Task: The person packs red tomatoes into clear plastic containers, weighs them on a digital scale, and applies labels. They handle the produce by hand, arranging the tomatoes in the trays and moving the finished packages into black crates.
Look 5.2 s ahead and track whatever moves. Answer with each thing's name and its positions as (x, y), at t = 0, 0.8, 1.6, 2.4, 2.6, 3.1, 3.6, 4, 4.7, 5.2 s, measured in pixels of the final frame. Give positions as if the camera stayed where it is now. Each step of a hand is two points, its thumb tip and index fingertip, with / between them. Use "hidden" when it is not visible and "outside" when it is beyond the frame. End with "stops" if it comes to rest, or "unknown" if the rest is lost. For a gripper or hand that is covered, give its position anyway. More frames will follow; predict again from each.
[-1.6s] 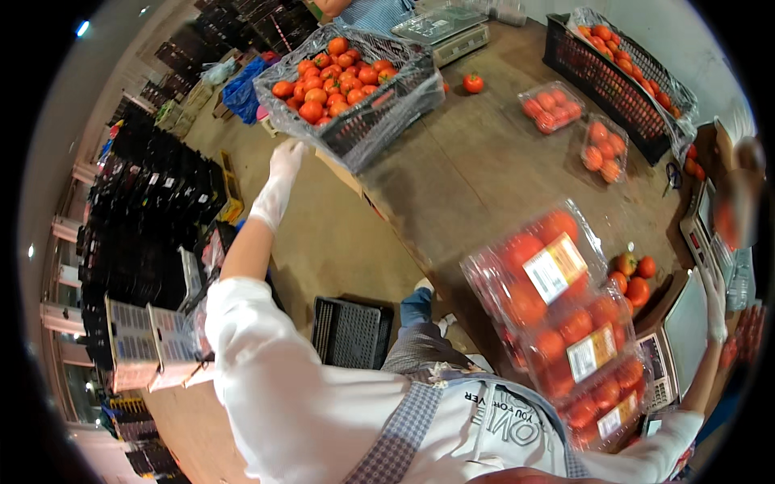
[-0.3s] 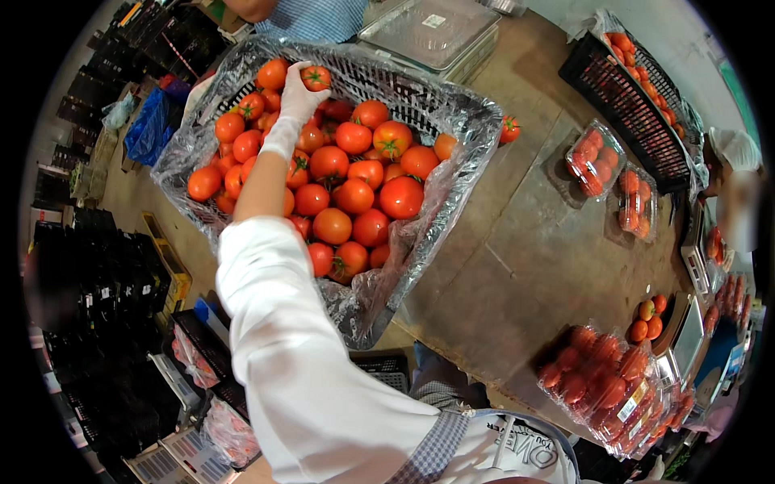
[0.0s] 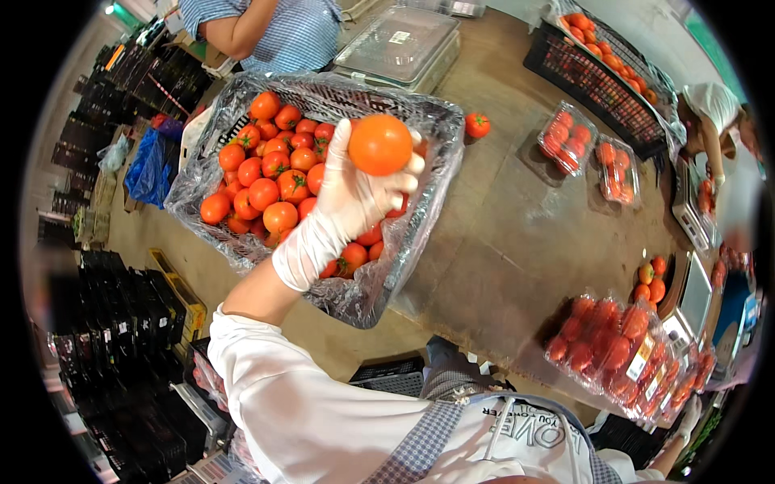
clear clamshell tomato container: hidden (685, 439) (688, 400) (693, 398) (691, 396) (686, 393) (687, 395) (689, 404) (707, 340) (725, 336)
orange tomato: (380, 144) (600, 460) (690, 406) (679, 399) (679, 399) (679, 399) (679, 399) (678, 410) (698, 348) (724, 346)
red tomato: hidden hidden (691, 382) (691, 382) (691, 382) (691, 382) (691, 382) (691, 390) (707, 324) (717, 320)
left hand: (342, 123)/(407, 133) (603, 446)/(596, 453) (666, 406)/(678, 399) (663, 408)/(671, 397) (668, 405)/(679, 393) (668, 402)/(672, 392) (672, 399)/(676, 387) (686, 385)/(688, 371) (715, 304)/(707, 295) (746, 299)/(740, 290)
right hand: (696, 391)/(696, 388) (585, 472)/(610, 451) (683, 409)/(693, 402) (673, 401)/(679, 389) (682, 395)/(687, 385) (673, 396)/(681, 382) (685, 377)/(684, 368) (685, 399)/(684, 390) (709, 331)/(702, 321) (743, 320)/(732, 297)

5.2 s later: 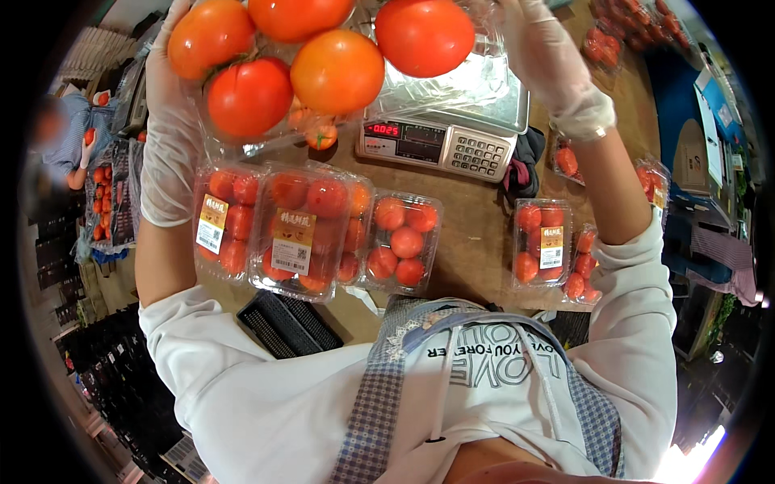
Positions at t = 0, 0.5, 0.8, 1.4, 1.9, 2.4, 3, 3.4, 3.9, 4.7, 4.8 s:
clear clamshell tomato container: (327, 54) (456, 52) (467, 105) (468, 102) (468, 102) (468, 102) (471, 99) (464, 92) stops
orange tomato: (337, 73) (458, 75) (467, 122) (473, 115) (473, 115) (473, 115) (473, 115) (473, 115) (473, 115) hidden hidden
red tomato: (486, 56) (512, 31) (505, 95) (504, 92) (504, 92) (504, 92) (506, 80) outside (171, 332) (103, 244) (108, 236)
left hand: (179, 8)/outside outside/(417, 2) (431, 55)/(432, 71) outside outside (424, 78)/(419, 59) (512, 94)/(486, 77) outside (148, 341)/(163, 300) (102, 239)/(102, 236) (109, 231)/(109, 228)
right hand: outside (544, 52)/(513, 44) (523, 101)/(508, 103) (646, 101)/(633, 96) (667, 115)/(652, 107) (566, 137)/(549, 135) (522, 118)/(518, 115) (561, 147)/(538, 136) (376, 255)/(359, 245) (208, 110)/(241, 76) (216, 109)/(247, 79)

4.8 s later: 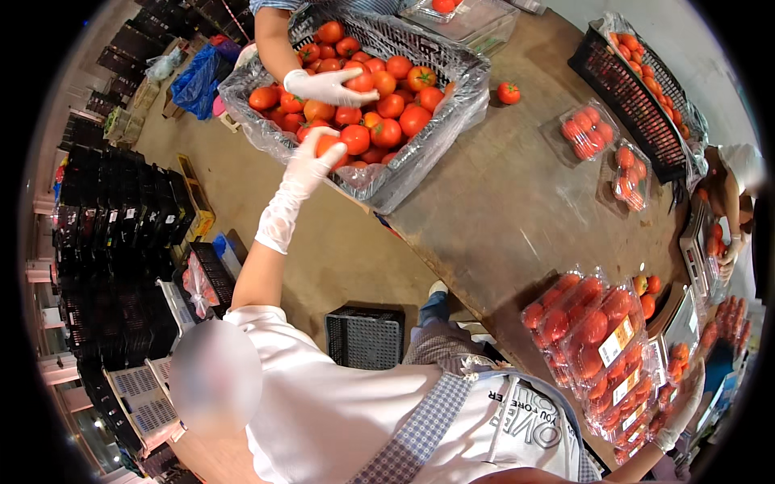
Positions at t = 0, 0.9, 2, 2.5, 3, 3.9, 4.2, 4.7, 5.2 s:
orange-red tomato: hidden (393, 77) (352, 114) (318, 114) (318, 114) hidden hidden hidden hidden
red tomato with green stem: hidden hidden hidden hidden hidden (552, 299) (582, 456) (591, 474) (696, 337)
left hand: (343, 148)/(335, 138) (401, 97)/(388, 59) (385, 145)/(366, 110) (390, 124)/(400, 98) (412, 97)/(411, 97) (534, 256)/(583, 325) (595, 441)/(589, 460) (600, 483)/(601, 467) (690, 354)/(701, 337)
right hand: (699, 380)/(700, 361) (690, 399)/(691, 382) (650, 453)/(635, 454) (674, 392)/(669, 372) (670, 361)/(661, 344) (538, 400)/(622, 327) (579, 482)/(602, 457) outside/(607, 477) (647, 427)/(649, 415)

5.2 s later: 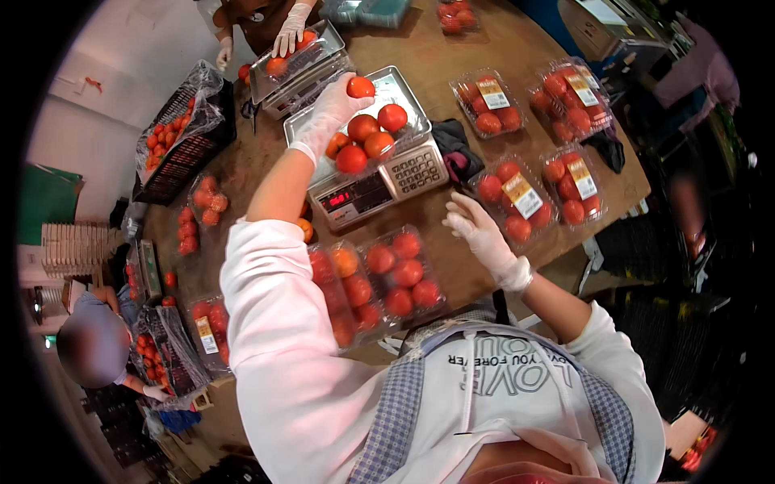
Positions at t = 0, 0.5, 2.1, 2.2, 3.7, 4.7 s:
red tomato with green stem: (360, 88) (383, 111) (377, 106) (383, 108) (401, 130) (393, 125)
left hand: (373, 103)/(357, 77) (392, 110)/(383, 94) (378, 104)/(373, 87) (387, 111)/(381, 90) (277, 127)/(296, 126) (337, 177)/(347, 180)
right hand: (450, 215)/(451, 195) (412, 136)/(408, 138) (391, 115)/(364, 100) (393, 114)/(365, 100) (369, 51)/(355, 75) (405, 119)/(408, 125)

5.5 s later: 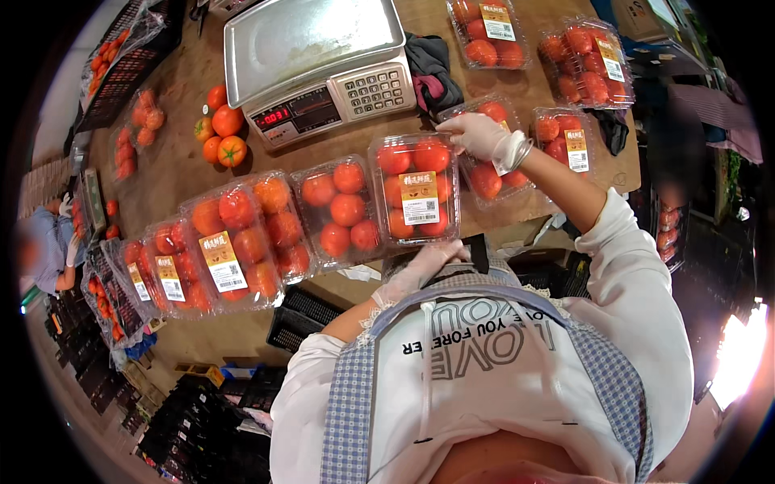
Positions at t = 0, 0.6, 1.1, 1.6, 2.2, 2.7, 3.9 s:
clear clamshell tomato container: (415, 188) (409, 188) (416, 200) (407, 226) (605, 146) (644, 157) (678, 196)
left hand: (461, 248)/(465, 253) (401, 206)/(367, 181) (377, 194)/(394, 184) (416, 240)/(421, 215) (582, 136)/(591, 135) (649, 148)/(649, 152) (686, 182)/(675, 172)
right hand: (452, 141)/(439, 131) (426, 205)/(444, 183) (444, 235)/(454, 199) (414, 289)/(413, 267) (627, 248)/(649, 175) unknown

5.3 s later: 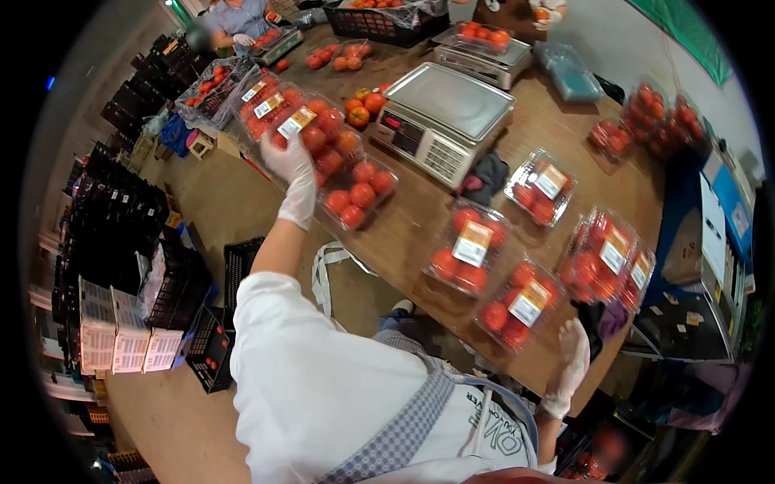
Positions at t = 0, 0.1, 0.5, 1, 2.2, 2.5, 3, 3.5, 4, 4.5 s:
labelled clear tomato pack: (312, 137) (311, 140) (341, 143) (433, 246) (592, 464) (604, 473) (614, 452) (620, 421) stops
left hand: (292, 129)/(270, 129) (278, 142)/(263, 152) (332, 170)/(305, 148) (346, 234)/(347, 169) (597, 483)/(619, 454) (623, 473)/(626, 467) (655, 418)/(657, 404) (628, 428)/(639, 418) (626, 407)/(616, 408) (624, 414)/(615, 413)
right hand: (584, 338)/(575, 322) (528, 257)/(519, 244) (376, 111)/(358, 130) (448, 205)/(417, 187) (604, 468)/(612, 453) outside (623, 472)/(622, 470) (613, 441)/(616, 446) (583, 456)/(585, 453) (604, 432)/(621, 434)

